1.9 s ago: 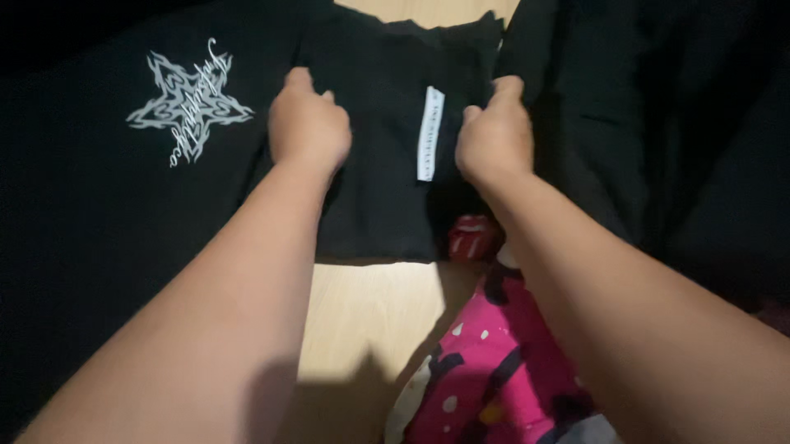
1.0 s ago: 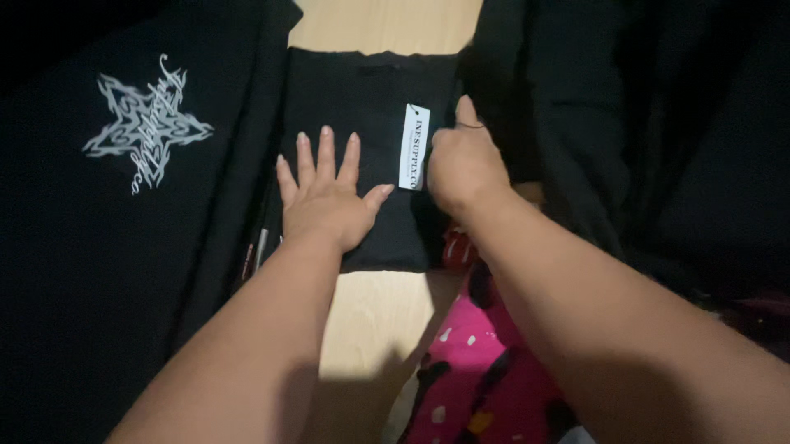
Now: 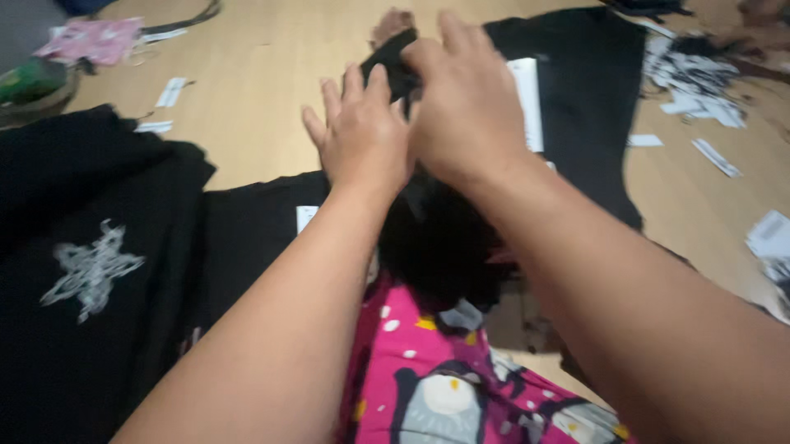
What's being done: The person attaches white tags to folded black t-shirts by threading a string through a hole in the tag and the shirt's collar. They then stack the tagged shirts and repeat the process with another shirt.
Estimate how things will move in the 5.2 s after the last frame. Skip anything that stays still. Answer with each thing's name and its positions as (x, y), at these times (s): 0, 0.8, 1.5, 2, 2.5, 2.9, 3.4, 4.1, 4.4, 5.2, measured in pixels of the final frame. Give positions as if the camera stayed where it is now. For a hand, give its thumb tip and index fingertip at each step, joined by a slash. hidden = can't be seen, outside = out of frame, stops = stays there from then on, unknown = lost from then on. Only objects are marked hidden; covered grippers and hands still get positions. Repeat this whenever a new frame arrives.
black t-shirt with hand-and-carrot print: (568, 123) (565, 148) (556, 151) (551, 156) (476, 141) (459, 158) (435, 154) (246, 193) (276, 217) (282, 219)
left hand: (401, 105)/(381, 72) (489, 106)/(450, 151) (483, 128)/(439, 170) (489, 138)/(482, 168) (397, 147)/(374, 145) (389, 170)/(385, 187) (367, 169)/(362, 196) (188, 202)/(154, 204) (212, 225)/(189, 223) (282, 217)/(258, 183)
right hand: (408, 103)/(408, 62) (581, 120)/(636, 123) (590, 119)/(619, 153) (582, 132)/(592, 168) (520, 130)/(567, 123) (507, 152)/(554, 129) (489, 138)/(517, 99) (317, 190)/(347, 154) (330, 243)/(361, 207) (328, 232)/(319, 193)

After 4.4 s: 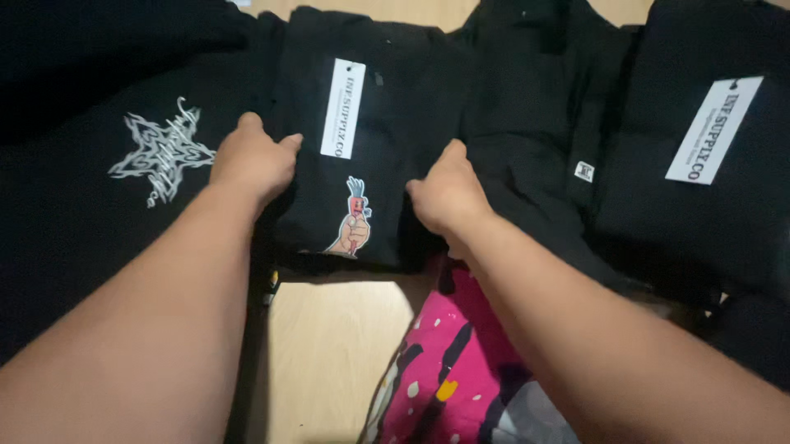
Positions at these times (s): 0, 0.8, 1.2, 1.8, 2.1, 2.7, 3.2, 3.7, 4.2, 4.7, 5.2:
black t-shirt with hand-and-carrot print: (368, 142) (388, 148) stops
black t-shirt with green and orange print: (710, 142) (710, 142) (710, 142) (710, 142) (710, 142) (710, 142) (734, 175) (736, 174) (743, 168) (721, 174) (465, 86)
left hand: (287, 133)/(260, 126) (368, 142)/(348, 95) (365, 143)/(346, 103) (387, 169)/(348, 121) (392, 167)/(352, 118) (479, 155)/(448, 113) (713, 161)/(656, 116) (692, 144)/(606, 163) (706, 108)/(632, 118) (704, 112)/(590, 81) (390, 26)/(388, 13)
right hand: (413, 185)/(453, 151) (414, 172)/(411, 123) (410, 186)/(424, 132) (463, 215)/(484, 165) (496, 219)/(505, 173) (485, 208)/(473, 197) (772, 165)/outside outside outside outside (568, 77)/(623, 49)

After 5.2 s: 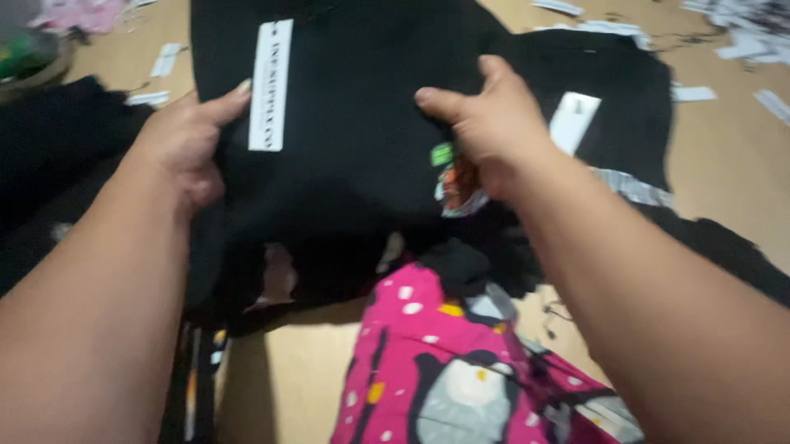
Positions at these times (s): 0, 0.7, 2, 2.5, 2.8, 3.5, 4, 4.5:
black t-shirt with green and orange print: (339, 123) (274, 190) (327, 155) hidden hidden hidden hidden hidden
left hand: (264, 90)/(266, 78) (210, 200)/(176, 189) (676, 160)/(633, 110) outside outside outside outside outside
right hand: (422, 96)/(472, 62) (342, 201)/(370, 153) (659, 176)/(681, 140) outside outside outside outside outside

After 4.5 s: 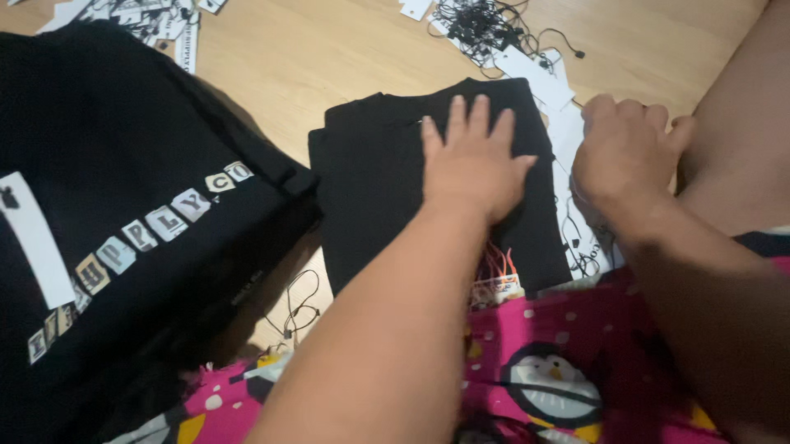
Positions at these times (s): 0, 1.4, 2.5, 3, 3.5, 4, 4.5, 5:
white paper hang tag: hidden hidden hidden (597, 106) (577, 108) (459, 138) (405, 170) (454, 149)
white paper hang tag: hidden hidden hidden hidden (599, 174) (478, 172) (510, 109) (577, 133)
left hand: (532, 154)/(507, 109) (432, 159)/(422, 139) (450, 165)/(449, 146) (582, 136)/(589, 123) (565, 84)/(526, 78) (464, 102)/(460, 108) (399, 138)/(399, 134) (453, 129)/(461, 101)
right hand: (607, 147)/(593, 128) (373, 127)/(358, 124) (576, 132)/(546, 130) (592, 117)/(608, 86) (602, 99)/(596, 85) (482, 131)/(476, 119) (515, 108)/(524, 92) (580, 121)/(580, 110)

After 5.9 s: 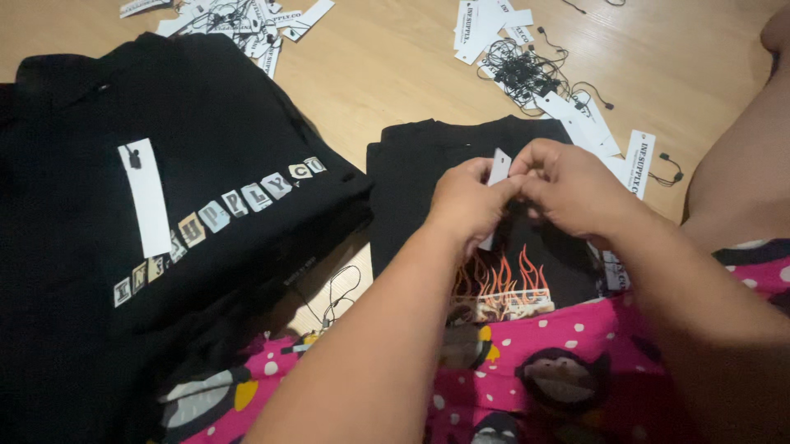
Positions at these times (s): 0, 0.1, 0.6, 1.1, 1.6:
white paper hang tag: (495, 197) (475, 206) (380, 220) (428, 199) (459, 178)
thin black tag string: (516, 180) (500, 183) (492, 174) (471, 189) (478, 169)
left hand: (518, 185)/(504, 172) (500, 198)/(487, 180) (389, 211)/(393, 214) (436, 192)/(440, 202) (478, 172)/(473, 178)
right hand: (516, 184)/(514, 185) (510, 179)/(507, 178) (489, 164)/(511, 181) (469, 175)/(492, 182) (483, 170)/(479, 175)

